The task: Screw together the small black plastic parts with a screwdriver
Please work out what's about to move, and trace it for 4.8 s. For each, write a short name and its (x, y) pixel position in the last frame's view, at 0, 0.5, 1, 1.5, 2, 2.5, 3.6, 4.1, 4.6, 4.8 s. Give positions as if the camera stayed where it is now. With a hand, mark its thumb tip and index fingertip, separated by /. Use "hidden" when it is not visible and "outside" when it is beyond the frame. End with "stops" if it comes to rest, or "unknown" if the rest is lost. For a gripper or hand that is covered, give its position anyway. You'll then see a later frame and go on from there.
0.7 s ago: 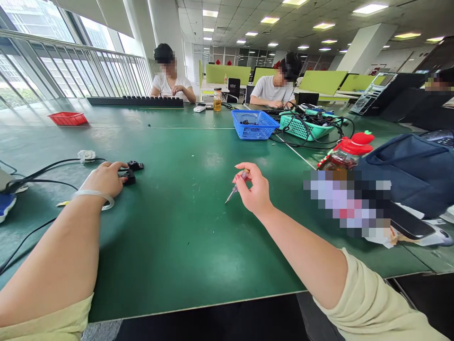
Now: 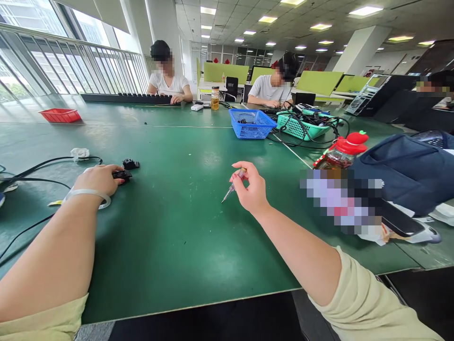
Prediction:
clear-handled screwdriver: (233, 186) (234, 186) (233, 186) (230, 189) (233, 184) (230, 184) (225, 187) (225, 193) (208, 230) (224, 210)
black plastic switch housing: hidden hidden (148, 173) (213, 196) (207, 196) stops
flat black plastic plate: hidden hidden (153, 177) (183, 188) (214, 200) (214, 200) (213, 200) (214, 200) (214, 200) (215, 196)
left hand: (125, 177)/(122, 170) (130, 180)/(121, 171) (154, 175)/(149, 174) (216, 200)/(213, 197) (210, 202)/(213, 190) (210, 200)/(213, 192) stops
right hand: (235, 176)/(233, 169) (235, 176)/(233, 169) (233, 176)/(231, 168) (219, 188)/(215, 179) (225, 183)/(224, 184) (225, 181)/(224, 184) (222, 183)/(221, 188) (222, 192)/(220, 197) (195, 242)/(210, 240) (207, 211)/(219, 218)

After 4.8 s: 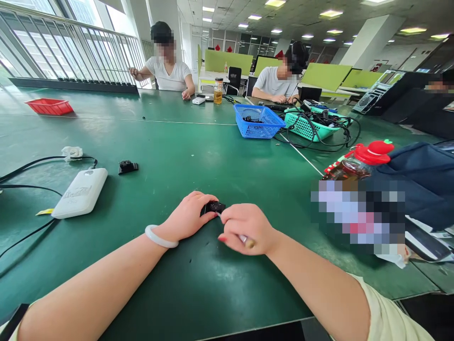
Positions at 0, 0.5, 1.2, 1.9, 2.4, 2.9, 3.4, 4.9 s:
clear-handled screwdriver: (237, 234) (249, 195) (248, 194) (245, 195) (247, 196) (244, 196) stops
right hand: (218, 238)/(231, 241) (249, 175)/(251, 198) (249, 175)/(246, 197) (242, 175)/(249, 192) (243, 177)/(247, 198) (241, 177)/(248, 191) (238, 178)/(242, 187) (240, 191)/(243, 186)

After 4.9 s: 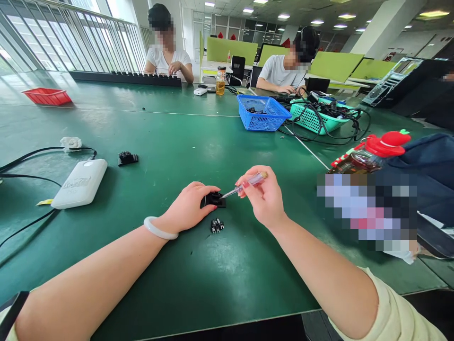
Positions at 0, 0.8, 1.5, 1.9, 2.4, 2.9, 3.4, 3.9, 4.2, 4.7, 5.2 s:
clear-handled screwdriver: (245, 185) (240, 184) (244, 188) (257, 185) (257, 186) (258, 183) (259, 182) (258, 182) (256, 183) stops
black plastic switch housing: (213, 198) (214, 198) (213, 188) (213, 192) (182, 185) (153, 180) (126, 174) (114, 163) (119, 164) (121, 175) (122, 185)
small black insert with metal contacts: (216, 225) (216, 225) (216, 225) (216, 225) (216, 217) (186, 201) (157, 186) (128, 171) stops
flat black plastic plate: (221, 204) (221, 204) hidden hidden (186, 200) (163, 197) (142, 195) (121, 192) (121, 192) hidden hidden
left hand: (215, 206)/(220, 191) (216, 204)/(221, 191) (208, 192)/(215, 181) (195, 208)/(197, 195) (228, 221)/(230, 195) (177, 181)/(177, 171) (136, 174)/(126, 167) (118, 165)/(119, 160) (121, 160)/(122, 159) (124, 164)/(118, 165) (127, 184)/(112, 185)
right hand: (242, 182)/(246, 177) (236, 184)/(240, 176) (241, 188)/(241, 185) (254, 183)/(256, 178) (253, 182)/(255, 177) (256, 179)/(257, 175) (257, 178)/(259, 172) (254, 178)/(256, 173) stops

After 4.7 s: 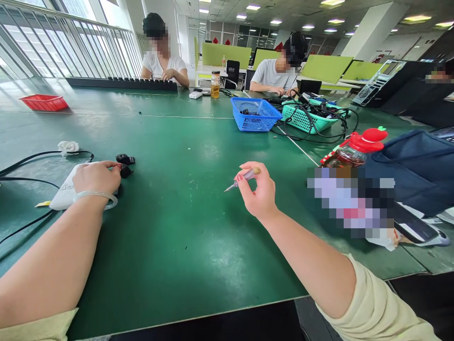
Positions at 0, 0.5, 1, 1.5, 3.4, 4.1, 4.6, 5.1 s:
clear-handled screwdriver: (243, 179) (243, 180) (243, 180) (242, 180) hidden hidden (241, 184) (225, 194)
black plastic switch housing: (118, 176) (119, 186) hidden hidden hidden hidden (205, 196) (205, 197)
left hand: (121, 166)/(116, 167) (125, 184)/(110, 186) (130, 163)/(119, 161) (129, 169)/(120, 164) (209, 201)/(215, 188) (207, 201)/(214, 187) (207, 203)/(204, 191) (205, 201)/(207, 193)

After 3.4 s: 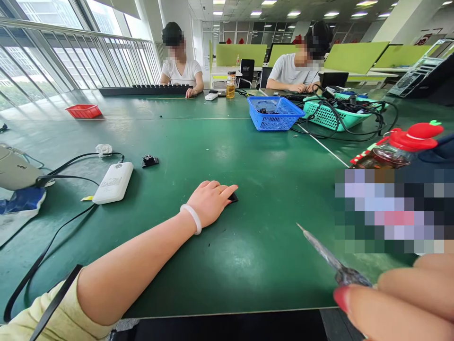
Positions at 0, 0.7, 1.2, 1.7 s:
clear-handled screwdriver: hidden hidden (269, 184) (251, 193)
left hand: (230, 199)/(235, 187) (228, 200)/(234, 186) (228, 202)/(225, 190) (226, 200)/(228, 192)

